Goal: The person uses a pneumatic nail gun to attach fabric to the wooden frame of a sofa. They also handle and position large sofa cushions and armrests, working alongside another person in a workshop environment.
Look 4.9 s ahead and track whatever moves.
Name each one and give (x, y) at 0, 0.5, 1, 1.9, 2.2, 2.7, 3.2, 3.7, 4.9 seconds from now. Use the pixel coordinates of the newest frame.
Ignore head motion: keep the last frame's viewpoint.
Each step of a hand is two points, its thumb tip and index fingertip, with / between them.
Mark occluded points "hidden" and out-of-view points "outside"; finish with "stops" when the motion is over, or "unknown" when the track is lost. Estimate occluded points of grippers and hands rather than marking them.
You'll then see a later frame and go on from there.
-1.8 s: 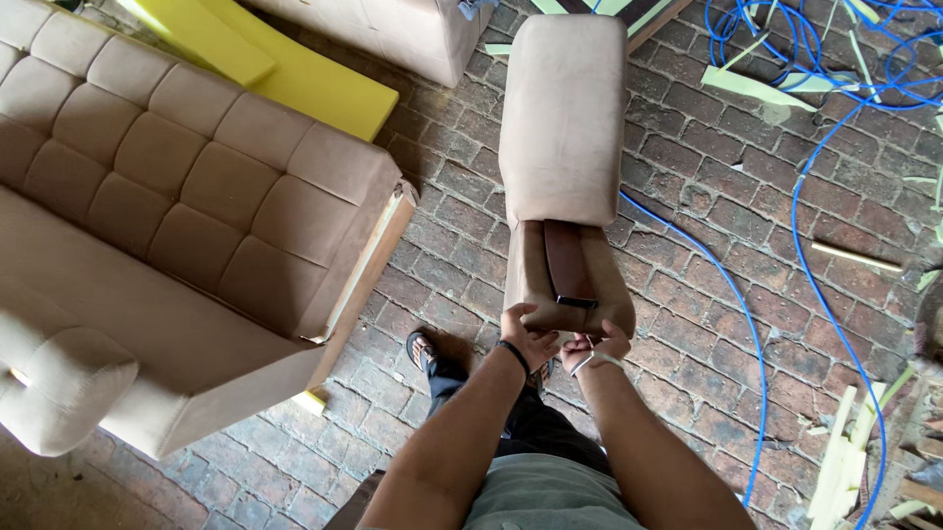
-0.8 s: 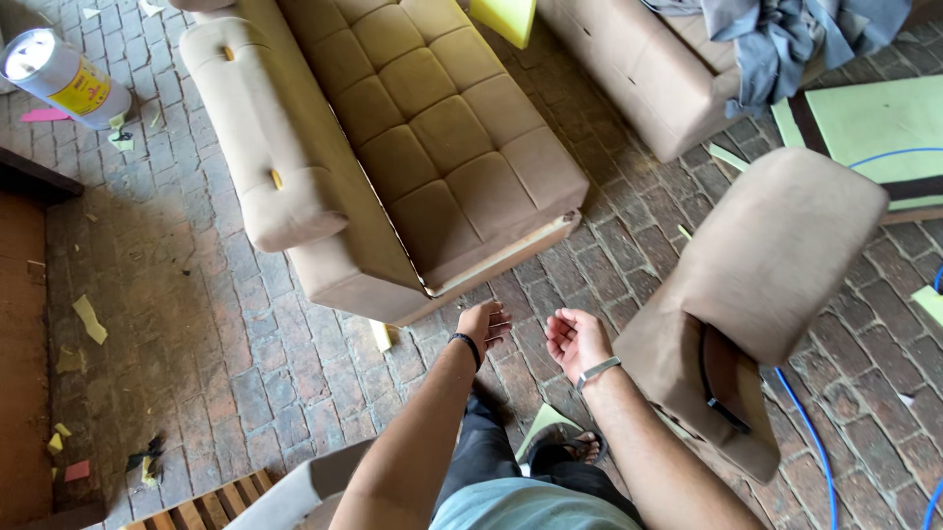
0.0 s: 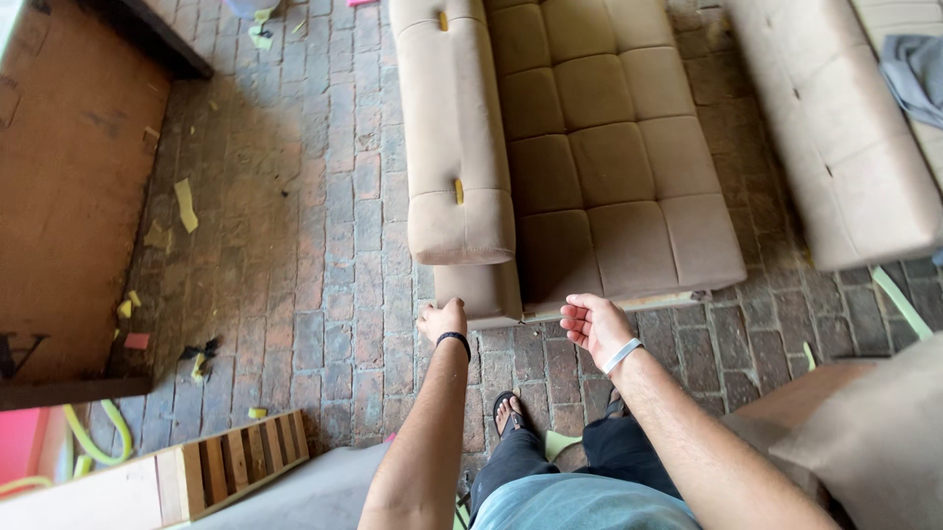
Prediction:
beige tufted sofa: (553, 147) (540, 91) (532, 84) (492, 106) (451, 119) (407, 129) (445, 128) (449, 115) (345, 124)
left hand: (457, 299)/(425, 302) (407, 292)/(422, 310) (405, 297)/(417, 314) (366, 297)/(378, 315) (320, 303)/(328, 319) (275, 294)/(271, 303) (323, 324)/(269, 300) (480, 196)/(463, 186) (272, 235)/(226, 238)
right hand: (574, 297)/(571, 301) (486, 213)/(503, 184) (445, 220)/(462, 206) (384, 220)/(406, 229) (317, 226)/(346, 238) (232, 248)/(303, 207) (455, 174)/(469, 152) (464, 171)/(460, 146) (252, 213)/(243, 193)

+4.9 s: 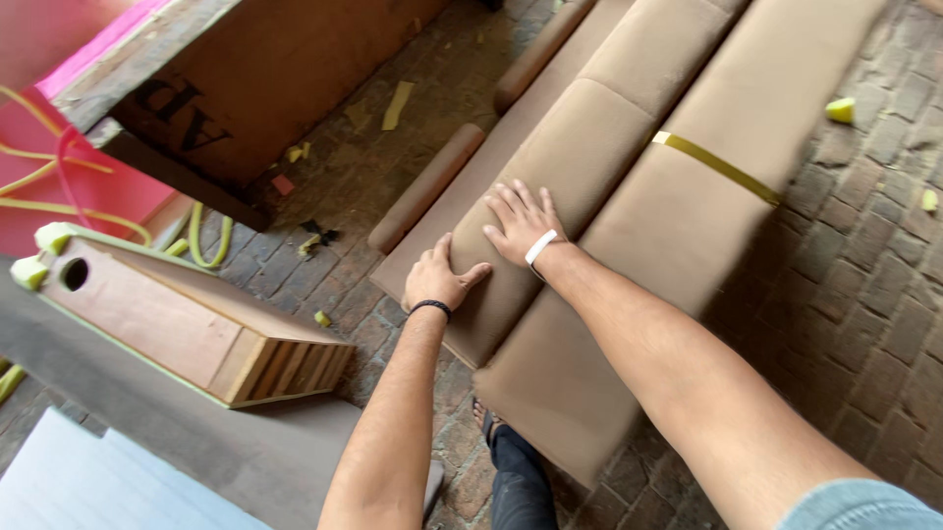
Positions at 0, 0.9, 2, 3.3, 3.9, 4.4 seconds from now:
beige tufted sofa: (619, 184) (603, 179) (542, 190) (573, 222) (587, 245) (565, 268)
left hand: (492, 268)/(446, 231) (479, 289)/(399, 285) (442, 267)/(378, 259) (337, 368)/(365, 369) (408, 331)/(446, 320) (412, 331)/(449, 311)
right hand: (485, 225)/(490, 196) (534, 250)/(546, 203) (529, 193)/(529, 207) (530, 314)/(537, 245) (520, 350)/(546, 275) (510, 363)/(534, 287)

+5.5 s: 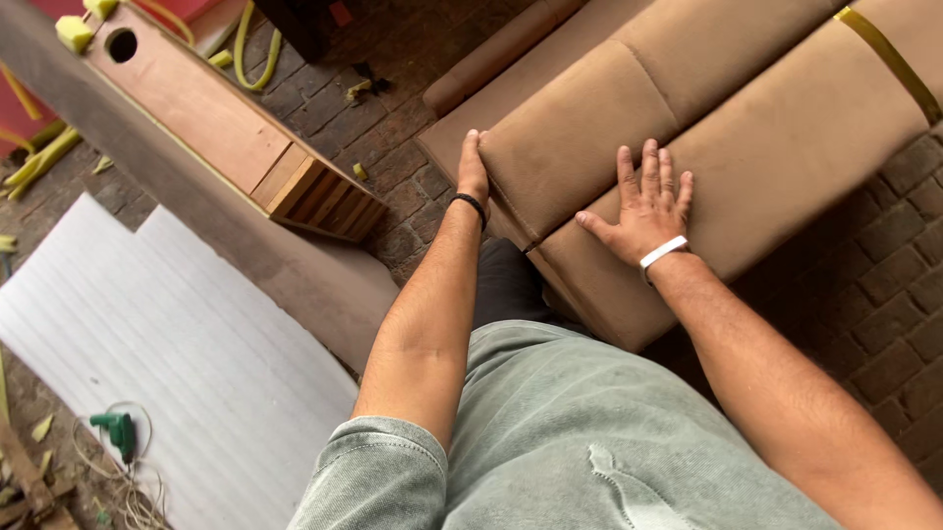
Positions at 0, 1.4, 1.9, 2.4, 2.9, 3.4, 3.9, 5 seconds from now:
beige tufted sofa: (685, 125) (686, 149) (639, 185) (650, 161) (646, 164) (652, 156) (638, 150) (660, 142)
left hand: (474, 125)/(488, 129) (508, 138)/(499, 144) (541, 197)/(525, 173) (553, 202)/(548, 163) (552, 209)/(548, 172) (542, 207)/(543, 177) (563, 228)/(607, 187) (566, 205)/(598, 111)
right hand: (579, 219)/(624, 145) (578, 224)/(620, 158) (582, 209)/(657, 200) (574, 223)/(649, 216) (576, 229)/(643, 221) (571, 226)/(634, 217) (520, 239)/(577, 247) (571, 206)/(562, 252)

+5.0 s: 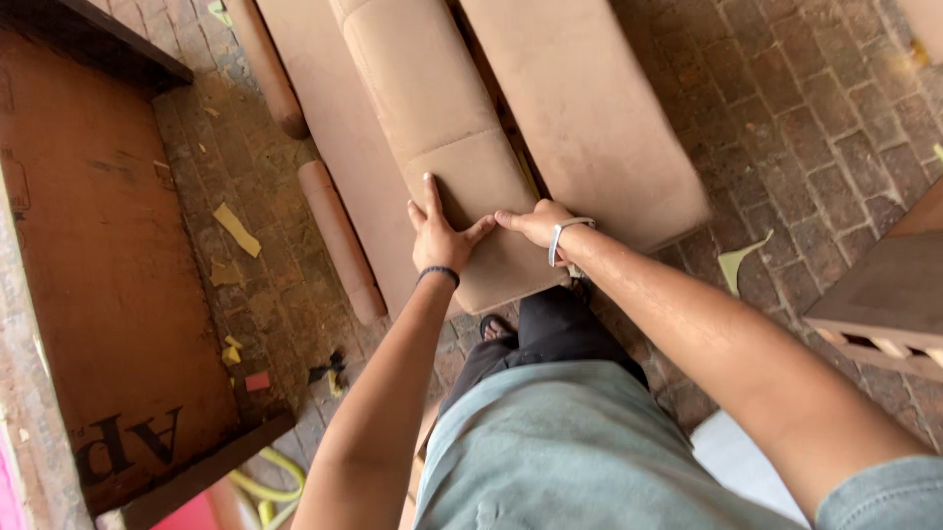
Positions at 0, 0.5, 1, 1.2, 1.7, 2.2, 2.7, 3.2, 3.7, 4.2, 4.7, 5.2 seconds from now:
beige tufted sofa: (464, 125) (464, 137) (456, 145) (460, 137) (464, 151) (457, 152) (460, 153) (464, 141) (448, 148) (438, 137) (469, 73) (512, 35)
left hand: (498, 219)/(421, 171) (491, 232)/(414, 180) (490, 232)/(415, 182) (489, 232)/(415, 181) (485, 237)/(418, 190) (486, 243)/(418, 196) (490, 247)/(421, 198) (481, 239)/(415, 191) (493, 235)/(426, 189) (502, 238)/(487, 195) (536, 215)/(494, 173) (727, 195)/(711, 170)
right hand: (499, 214)/(535, 230) (492, 226)/(532, 227) (496, 227)/(537, 217) (497, 221)/(537, 219) (502, 218)/(541, 212) (501, 227)/(543, 216) (509, 231)/(544, 220) (507, 229)/(536, 215) (541, 243)/(543, 216) (566, 287)/(551, 232) (572, 280)/(565, 246) (832, 267)/(829, 259)

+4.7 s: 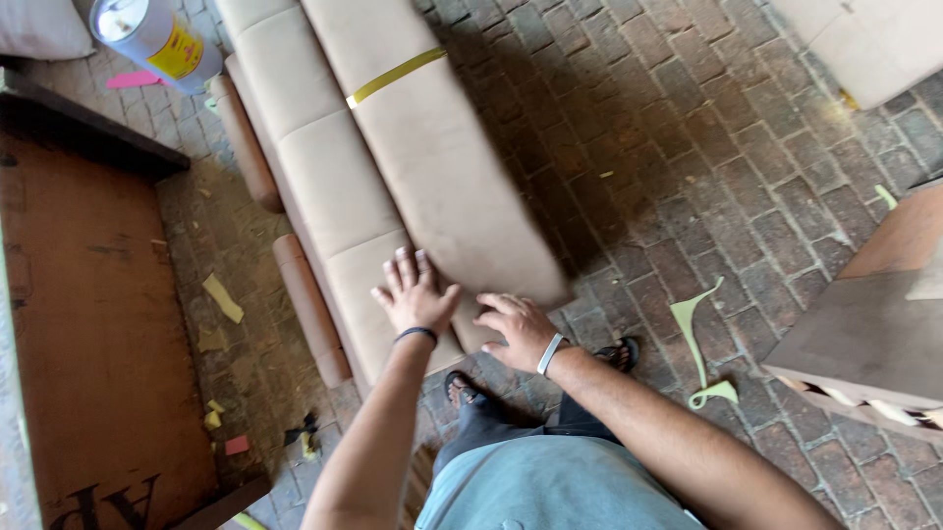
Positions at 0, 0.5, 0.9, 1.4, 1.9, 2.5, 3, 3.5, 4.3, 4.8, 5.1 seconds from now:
beige tufted sofa: (376, 177) (299, 141) stops
left hand: (457, 288)/(419, 252) (637, 262)/(625, 237) (758, 354)/(750, 345) outside outside outside outside outside outside outside outside
right hand: (487, 349)/(478, 318) (734, 328)/(738, 319) outside outside outside outside outside outside outside outside outside

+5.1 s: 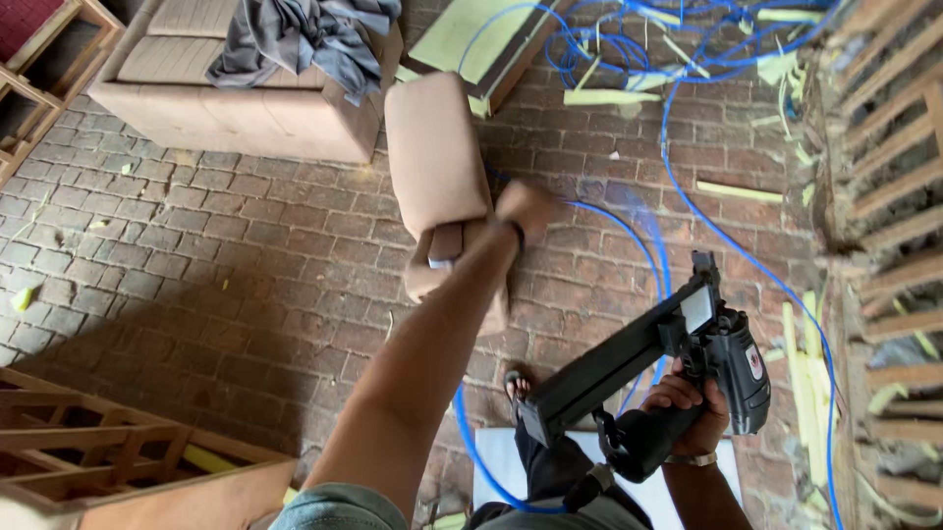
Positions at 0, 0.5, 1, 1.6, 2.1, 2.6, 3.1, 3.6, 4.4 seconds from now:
black pneumatic nail gun: (670, 375) (490, 181) (224, 196) (73, 185) outside outside outside outside outside
blue air hose: (464, 420) (189, 300) (60, 398) outside outside outside outside (3, 406) outside
left hand: (541, 210)/(536, 211) (98, 323)/(138, 319) (6, 429)/(18, 426) outside outside outside outside outside outside
right hand: (716, 385)/(686, 368) (547, 185)/(521, 175) (282, 186)/(272, 194) (121, 176)/(123, 193) (17, 204)/(31, 220) outside outside outside outside

